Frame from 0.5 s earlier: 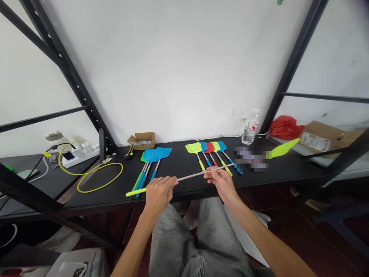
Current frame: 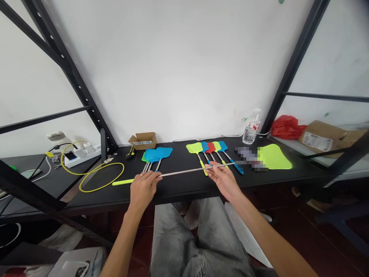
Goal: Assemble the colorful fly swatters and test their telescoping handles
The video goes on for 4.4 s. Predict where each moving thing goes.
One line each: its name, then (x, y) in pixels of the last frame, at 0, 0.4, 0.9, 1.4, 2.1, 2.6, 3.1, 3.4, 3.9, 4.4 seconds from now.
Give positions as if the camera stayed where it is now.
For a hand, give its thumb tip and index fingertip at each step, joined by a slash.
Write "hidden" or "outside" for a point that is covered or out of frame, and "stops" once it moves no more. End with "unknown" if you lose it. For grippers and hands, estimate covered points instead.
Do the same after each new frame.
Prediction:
lime-yellow telescoping fly swatter: (205, 168) (166, 171) (188, 169) (205, 167) (209, 168) (203, 169) (222, 165) (214, 167) (209, 170) (201, 170)
left hand: (160, 177)/(161, 176) (128, 175)/(127, 175) (148, 174)/(148, 174) (163, 176)/(165, 173) (162, 178)/(163, 176) (162, 177)/(163, 174) (178, 179)/(181, 174) (170, 176)/(173, 174) (174, 179)/(179, 177) (170, 180)/(171, 175)
right hand: (213, 165)/(211, 163) (226, 161)/(224, 158) (221, 162)/(217, 159) (230, 157)/(223, 157) (272, 155)/(264, 153) (261, 154)/(253, 156) (226, 159)/(221, 163) (222, 160)/(216, 162) (222, 163)/(215, 167) (219, 162)/(215, 163)

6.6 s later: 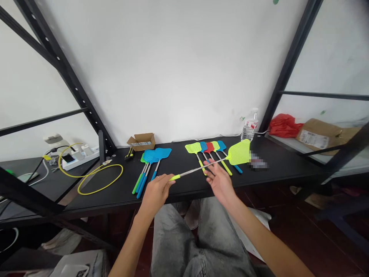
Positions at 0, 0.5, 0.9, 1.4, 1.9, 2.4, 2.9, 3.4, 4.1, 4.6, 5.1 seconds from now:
lime-yellow telescoping fly swatter: (208, 165) (209, 162) (204, 168) (204, 167) (206, 169) (187, 150) (189, 156) stops
blue telescoping fly swatter: (158, 165) (158, 165) (158, 165) (158, 165) (158, 165) (158, 165) (158, 165) (158, 165) (163, 161) (197, 170) (199, 173)
left hand: (173, 181)/(176, 178) (173, 178)/(175, 175) (179, 180)/(182, 177) (182, 181)/(184, 178) (188, 187)/(189, 187) (191, 162)/(190, 170) (196, 164)/(192, 162) (181, 162)/(178, 159) (158, 172)/(155, 175) (182, 188)/(183, 184) (185, 188)/(185, 186)
right hand: (214, 163)/(211, 161) (235, 155)/(237, 160) (217, 163)/(218, 170) (213, 167)/(213, 173) (213, 165)/(215, 168) (211, 165)/(203, 168) (213, 165)/(204, 167) (213, 165)/(204, 168) (212, 166)/(204, 170) (206, 167)/(202, 170) (201, 172)/(198, 171)

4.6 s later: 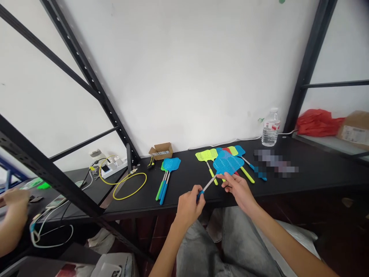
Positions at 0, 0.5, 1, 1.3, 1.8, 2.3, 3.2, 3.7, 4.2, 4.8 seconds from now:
blue telescoping fly swatter: (216, 176) (218, 179) (221, 181) (219, 183) (222, 179) (223, 177) (227, 178) (223, 180) (220, 185) (219, 184)
left hand: (201, 195)/(203, 191) (204, 195)/(205, 193) (210, 193)/(209, 194) (209, 194)/(207, 201) (207, 194)/(205, 196) (199, 191)/(197, 190) (204, 194)/(204, 193) (201, 192)/(201, 191) (207, 193)/(208, 191) (207, 193)/(209, 192)
right hand: (225, 174)/(220, 176) (220, 179)/(217, 178) (220, 179)/(218, 181) (220, 179)/(218, 180) (224, 174)/(222, 176) (235, 167)/(232, 169) (217, 181)/(212, 184) (218, 179)/(214, 182) (213, 186)/(209, 190) (215, 182)/(211, 187)

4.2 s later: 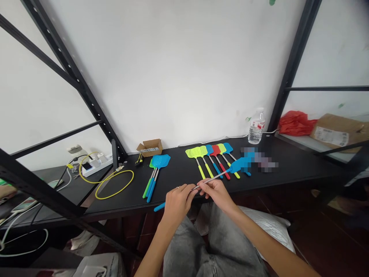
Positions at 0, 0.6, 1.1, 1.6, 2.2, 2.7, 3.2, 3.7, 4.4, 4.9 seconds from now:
blue telescoping fly swatter: (208, 182) (206, 181) (207, 177) (204, 176) (204, 175) (212, 175) (218, 175) (221, 172) (221, 168) (228, 170)
left hand: (195, 190)/(196, 188) (195, 189)/(197, 189) (189, 188)/(190, 186) (183, 189)/(184, 187) (180, 189)/(183, 187) (189, 190)/(189, 187) (192, 191)/(193, 188) (186, 191)/(188, 189) (180, 190)/(182, 188) (189, 191)/(190, 188)
right hand: (200, 182)/(197, 187) (202, 179)/(199, 184) (211, 171)/(206, 175) (214, 167)/(211, 172) (220, 164)/(217, 168) (208, 174)/(204, 177) (201, 181)/(199, 184) (208, 175)/(204, 179) (218, 166)/(215, 170) (203, 179)/(200, 182)

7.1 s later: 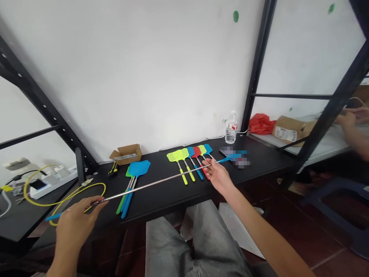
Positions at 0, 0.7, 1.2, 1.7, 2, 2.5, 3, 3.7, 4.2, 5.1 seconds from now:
blue telescoping fly swatter: (153, 183) (154, 185) (149, 185) (168, 181) (186, 176) (218, 168) (197, 176) (195, 177) (188, 177) (187, 182)
left hand: (104, 199)/(102, 199) (106, 201)/(104, 201) (102, 202)/(102, 200) (123, 199)/(123, 195) (139, 198)/(139, 193) (146, 201)/(147, 196) (130, 198)/(128, 195) (127, 200)/(127, 197) (138, 198)/(138, 194) (162, 197)/(161, 193)
right hand: (211, 158)/(208, 160) (211, 162)/(207, 163) (208, 164)/(204, 164) (211, 162)/(206, 163) (220, 158)/(215, 158) (250, 153)/(245, 151) (274, 152)/(263, 153) (272, 154)/(263, 155) (249, 153)/(240, 157) (219, 164)/(209, 162)

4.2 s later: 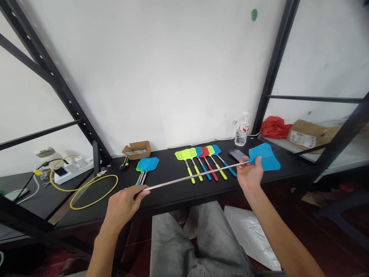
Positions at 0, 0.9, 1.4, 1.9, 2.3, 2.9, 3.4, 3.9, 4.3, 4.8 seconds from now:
blue telescoping fly swatter: (198, 175) (197, 179) (197, 180) (201, 183) (204, 182) (182, 163) (182, 164) stops
blue telescoping fly swatter: (144, 175) (144, 175) (144, 175) (144, 175) (144, 175) (144, 175) (144, 175) (145, 175) (147, 173) (190, 177)
left hand: (148, 191)/(148, 188) (171, 192)/(169, 189) (171, 192)/(169, 189) (186, 196)/(185, 198) (195, 200)/(197, 197) (183, 168)/(183, 176) (183, 168)/(181, 172) (148, 178)/(142, 178) (145, 180)/(144, 182) (183, 189)/(185, 181)
right hand: (261, 156)/(251, 159) (228, 165)/(218, 162) (230, 166)/(221, 161) (211, 175)/(201, 170) (207, 172)/(196, 175) (202, 174)/(192, 175) (200, 176)/(190, 180) stops

